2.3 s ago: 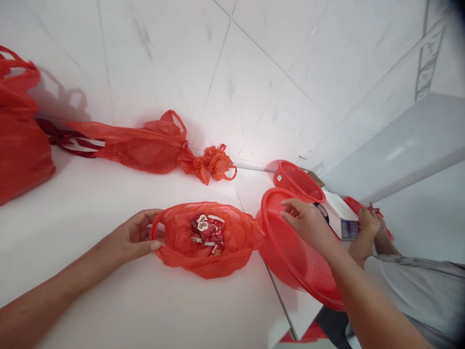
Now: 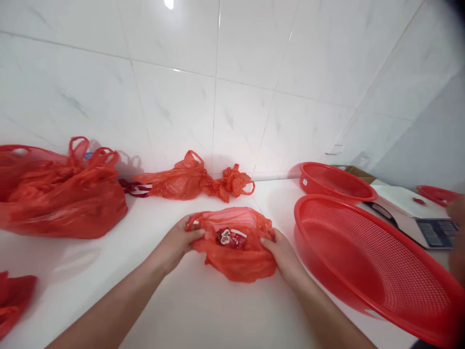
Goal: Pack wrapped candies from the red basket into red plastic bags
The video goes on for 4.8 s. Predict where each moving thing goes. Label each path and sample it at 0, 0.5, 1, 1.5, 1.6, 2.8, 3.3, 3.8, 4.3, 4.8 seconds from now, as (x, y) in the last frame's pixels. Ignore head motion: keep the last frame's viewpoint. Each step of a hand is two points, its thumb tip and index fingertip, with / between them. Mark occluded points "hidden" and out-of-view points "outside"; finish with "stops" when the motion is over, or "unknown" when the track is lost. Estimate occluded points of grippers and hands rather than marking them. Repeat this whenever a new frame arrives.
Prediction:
red plastic bag: (232, 244) (223, 233) (218, 230) (205, 237) (203, 239) (205, 230) (206, 233) (210, 238) stops
left hand: (209, 228)/(206, 216) (171, 211)/(163, 186) (191, 255)/(191, 230) (171, 214)/(171, 209) (164, 216)/(167, 212) (188, 207)/(190, 212) (201, 207)/(198, 212) (210, 217)/(204, 199) (197, 203)/(206, 205) (203, 212)/(197, 215)
right hand: (264, 235)/(264, 227) (273, 225)/(271, 216) unknown

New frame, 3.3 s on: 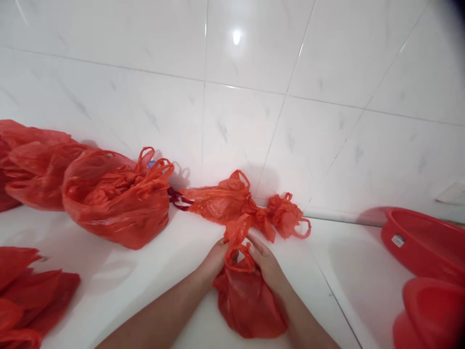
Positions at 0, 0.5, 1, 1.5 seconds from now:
red plastic bag: (247, 291) (253, 303) (251, 299) (250, 300)
left hand: (243, 245)/(239, 250) (257, 271)/(248, 234) (242, 242)/(251, 246) (247, 256)/(239, 257)
right hand: (248, 245)/(241, 233) (252, 244)/(251, 260) (276, 239)/(249, 245) (251, 258)/(251, 255)

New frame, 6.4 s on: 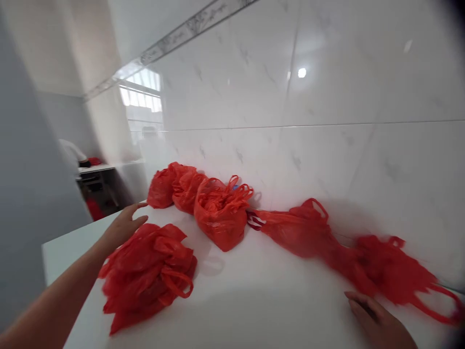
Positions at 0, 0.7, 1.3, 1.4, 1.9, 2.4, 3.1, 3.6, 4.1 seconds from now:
red plastic bag: (349, 264) (349, 264) (342, 270) (344, 279) (356, 332) (327, 300) (327, 302) (299, 336) outside
left hand: (145, 216)/(147, 205) (307, 228)/(319, 220) (341, 299)/(352, 283) (337, 305)/(346, 287) outside (297, 278)/(291, 277) (296, 287)/(287, 281) (290, 298)/(299, 301) outside
right hand: (349, 300)/(343, 297) (366, 295)/(357, 284) (392, 286)/(388, 276) (386, 287)/(379, 278) (366, 306)/(365, 307) (380, 315)/(373, 312) (341, 312)/(337, 320) outside outside

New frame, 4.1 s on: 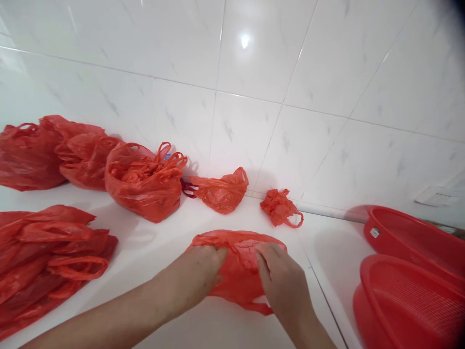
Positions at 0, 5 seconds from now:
red plastic bag: (238, 267) (246, 279)
left hand: (216, 275)/(221, 271) (213, 249)/(216, 236)
right hand: (265, 255)/(257, 259) (291, 264)/(280, 263)

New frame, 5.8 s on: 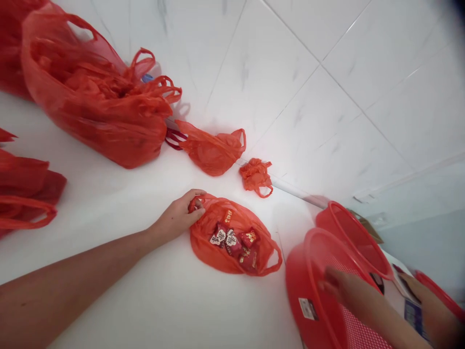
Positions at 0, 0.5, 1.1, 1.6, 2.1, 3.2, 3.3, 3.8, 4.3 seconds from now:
red plastic bag: (232, 238) (234, 239) (232, 238) (234, 239) (274, 221) (237, 212) (237, 200) (231, 200) (229, 204)
small red and gold candy: hidden hidden (320, 273) (238, 220) hidden hidden hidden hidden hidden
left hand: (204, 208)/(206, 197) (205, 208)/(206, 196) (205, 209)/(207, 197) (204, 210)/(207, 194) (229, 153)/(228, 128) unknown

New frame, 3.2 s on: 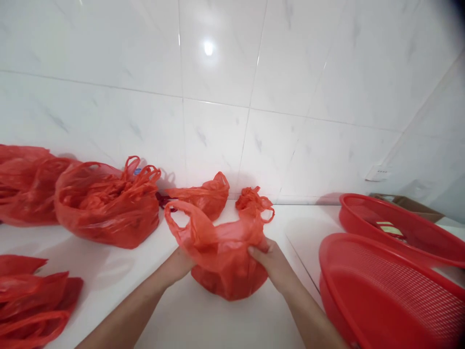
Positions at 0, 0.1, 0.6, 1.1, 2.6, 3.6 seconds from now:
red plastic bag: (227, 254) (225, 242) (228, 241) (228, 247) (230, 265) (228, 266)
right hand: (251, 246)/(245, 239) (255, 230)/(249, 225) (257, 221)/(248, 218) (250, 223)/(251, 230) (227, 238)/(231, 246) (228, 244)/(228, 234)

